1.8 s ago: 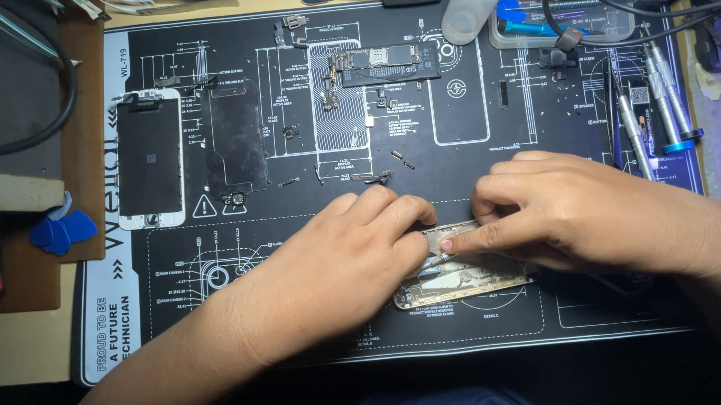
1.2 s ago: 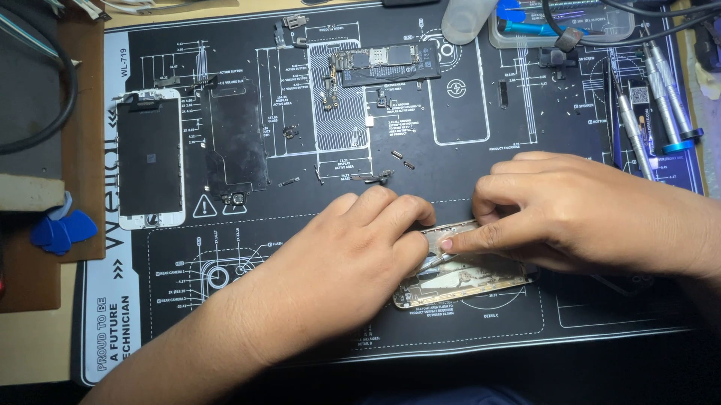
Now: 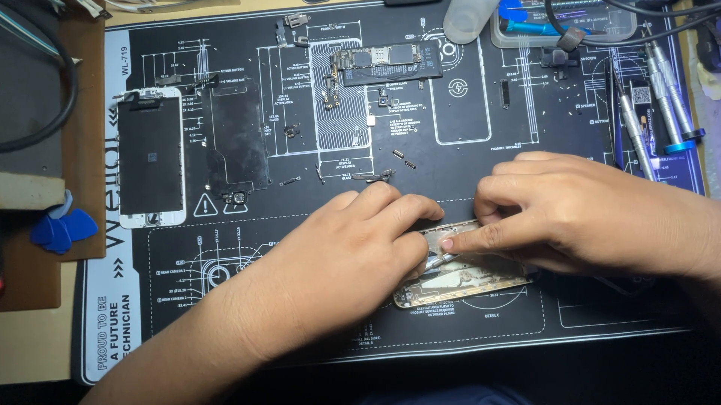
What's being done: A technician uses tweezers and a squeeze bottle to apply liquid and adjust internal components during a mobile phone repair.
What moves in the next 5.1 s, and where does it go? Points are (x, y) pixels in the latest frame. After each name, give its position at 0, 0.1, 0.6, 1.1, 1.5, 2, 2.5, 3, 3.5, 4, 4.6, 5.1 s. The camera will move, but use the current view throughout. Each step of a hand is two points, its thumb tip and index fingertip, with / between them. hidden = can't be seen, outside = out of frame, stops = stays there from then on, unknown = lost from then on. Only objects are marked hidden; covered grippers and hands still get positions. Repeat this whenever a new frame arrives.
silver screwdriver with red cap: (442, 259) (441, 258) (442, 260) (441, 259) (444, 259) (442, 259) (442, 258) (439, 260) (439, 260) (523, 214) (633, 182) (621, 174)
left hand: (414, 262)/(410, 253) (419, 261)/(409, 252) (409, 254)/(411, 251) (408, 256)/(414, 250) (408, 256)/(416, 247) (407, 255)/(413, 249) (404, 254)/(408, 251) (407, 255)/(404, 253) (408, 254)/(405, 254) (396, 254)/(401, 256) (406, 254)/(397, 259) (406, 250)/(397, 258)
right hand: (489, 247)/(443, 249) (489, 247)/(441, 249) (488, 246)/(438, 248) (493, 242)/(441, 250) (488, 251)/(436, 243) (494, 245)/(436, 247) (489, 250)/(440, 243) (486, 248)/(438, 247) (481, 249)/(438, 245) (531, 224)/(519, 209) (612, 189)/(634, 179) (596, 179)/(623, 141)

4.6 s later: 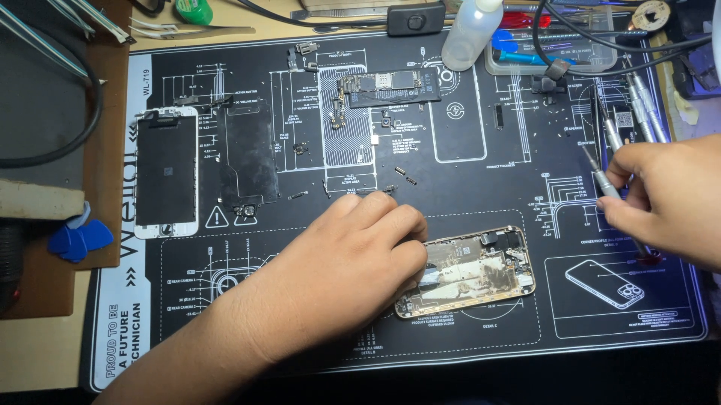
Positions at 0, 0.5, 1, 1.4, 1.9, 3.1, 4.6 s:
silver screwdriver with red cap: (614, 198) (604, 191) (595, 185) stops
translucent squeeze bottle with needle tip: (471, 32) (471, 32) (471, 32) (471, 32) (471, 32) (488, 141) (444, 192)
right hand: (601, 205)/(621, 196) (586, 196)/(610, 160) (585, 194)/(623, 175) (591, 184)/(618, 191) (483, 64)/(506, 8) (476, 183)/(466, 115) (438, 233)/(415, 223)

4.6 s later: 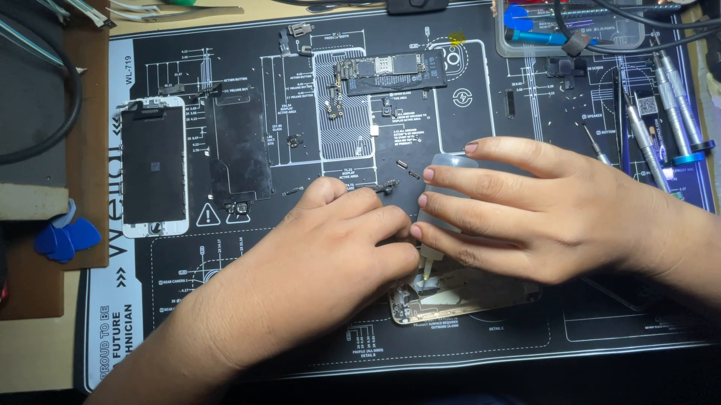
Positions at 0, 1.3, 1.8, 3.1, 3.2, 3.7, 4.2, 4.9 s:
gold phone rear housing: (464, 288) (449, 295) (450, 295) (464, 284) (463, 284) (461, 281) (456, 284) (457, 267)
translucent squeeze bottle with needle tip: (448, 197) (443, 207) (443, 206) outside outside (454, 7) stops
left hand: (396, 266)/(394, 270) (398, 263)/(389, 269) (399, 263)/(390, 271) (399, 267)/(386, 276) (396, 266)/(383, 277) (406, 272)/(386, 279) (404, 279)/(391, 289) (400, 263)/(402, 258)
right hand: (441, 238)/(417, 227) (452, 270)/(422, 234) (437, 258)/(423, 236) (446, 8)/outside (445, 16)/outside (481, 297)/(464, 186) (492, 298)/(464, 250) (497, 291)/(447, 220)

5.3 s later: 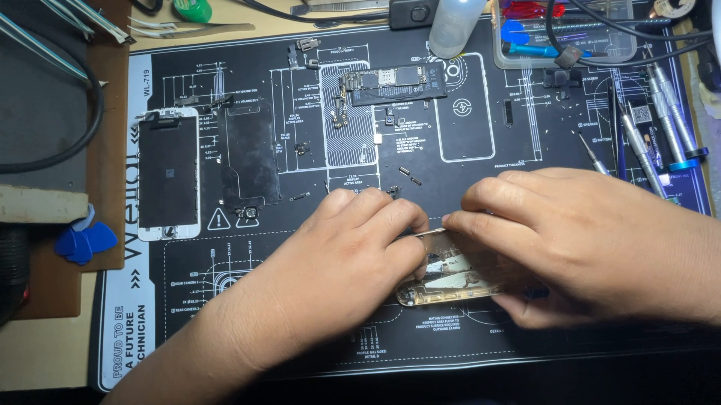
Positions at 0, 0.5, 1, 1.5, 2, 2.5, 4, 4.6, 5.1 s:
gold phone rear housing: (460, 268) (460, 266) (459, 266) (460, 266) (459, 266) (459, 266) (452, 285) stops
left hand: (415, 265)/(414, 254) (407, 264)/(409, 257) (405, 264)/(408, 259) (403, 265)/(405, 260) (407, 262)/(409, 257) (401, 264)/(403, 259) (380, 285)/(409, 265) (397, 278)/(405, 268) (397, 270)/(390, 270)
right hand: (494, 285)/(449, 221) (494, 280)/(448, 218) (495, 264)/(452, 217) (495, 272)/(452, 219) (498, 267)/(452, 217) (497, 268)/(450, 218) (486, 319)/(451, 240) stops

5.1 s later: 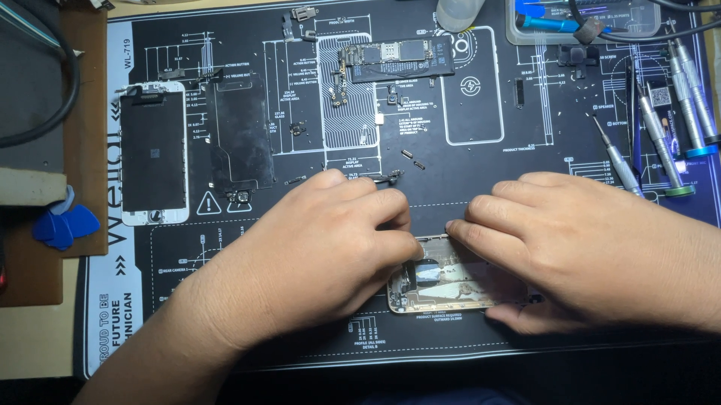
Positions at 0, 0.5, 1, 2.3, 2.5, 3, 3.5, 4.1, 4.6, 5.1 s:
gold phone rear housing: (456, 276) (456, 275) (456, 275) (444, 212) (431, 221) (422, 265) (423, 266) (425, 280) stops
left hand: (400, 260)/(392, 260) (399, 258)/(391, 258) (402, 268)/(394, 263) (438, 243)/(400, 155) (412, 218)/(400, 140) (418, 216)/(409, 174) (418, 212)/(395, 201) (411, 207)/(404, 208) (407, 196)/(404, 229) (419, 195)/(404, 238)
right hand: (490, 309)/(455, 230) (492, 307)/(454, 228) (491, 308)/(454, 232) (444, 291)/(457, 198) (441, 278)/(421, 190) (450, 273)/(410, 252) (447, 278)/(418, 262) (445, 298)/(402, 251) (440, 287)/(422, 276) (447, 283)/(469, 288)

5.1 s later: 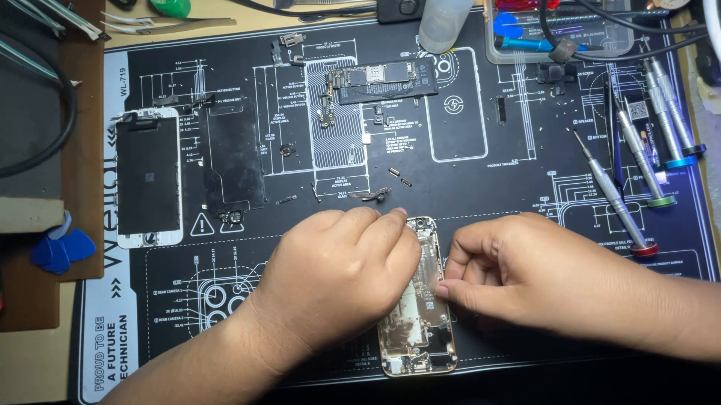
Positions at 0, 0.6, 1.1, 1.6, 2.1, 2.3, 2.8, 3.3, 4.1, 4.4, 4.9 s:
black tweezers: (614, 133) (614, 133) (647, 93) (683, 143) (461, 269) (458, 256) (455, 254) (456, 257) stops
left hand: (405, 212)/(392, 254) (386, 220)/(386, 258) (389, 218)/(387, 257) (387, 222)/(387, 253) (391, 229)/(392, 234) (405, 234)/(385, 238) (387, 226)/(391, 241) (390, 218)/(392, 236) (387, 217)/(389, 240) (392, 218)/(395, 233) (396, 221)/(398, 233)
right hand: (438, 296)/(460, 300) (605, 142)/(656, 162) (614, 128)/(669, 148) (636, 178)/(662, 178) (497, 299)/(501, 283) (484, 286)/(486, 269) (471, 283)/(484, 270) (463, 287)/(461, 273) (460, 289)/(462, 277) (457, 288)/(470, 282) (451, 291)/(449, 271)

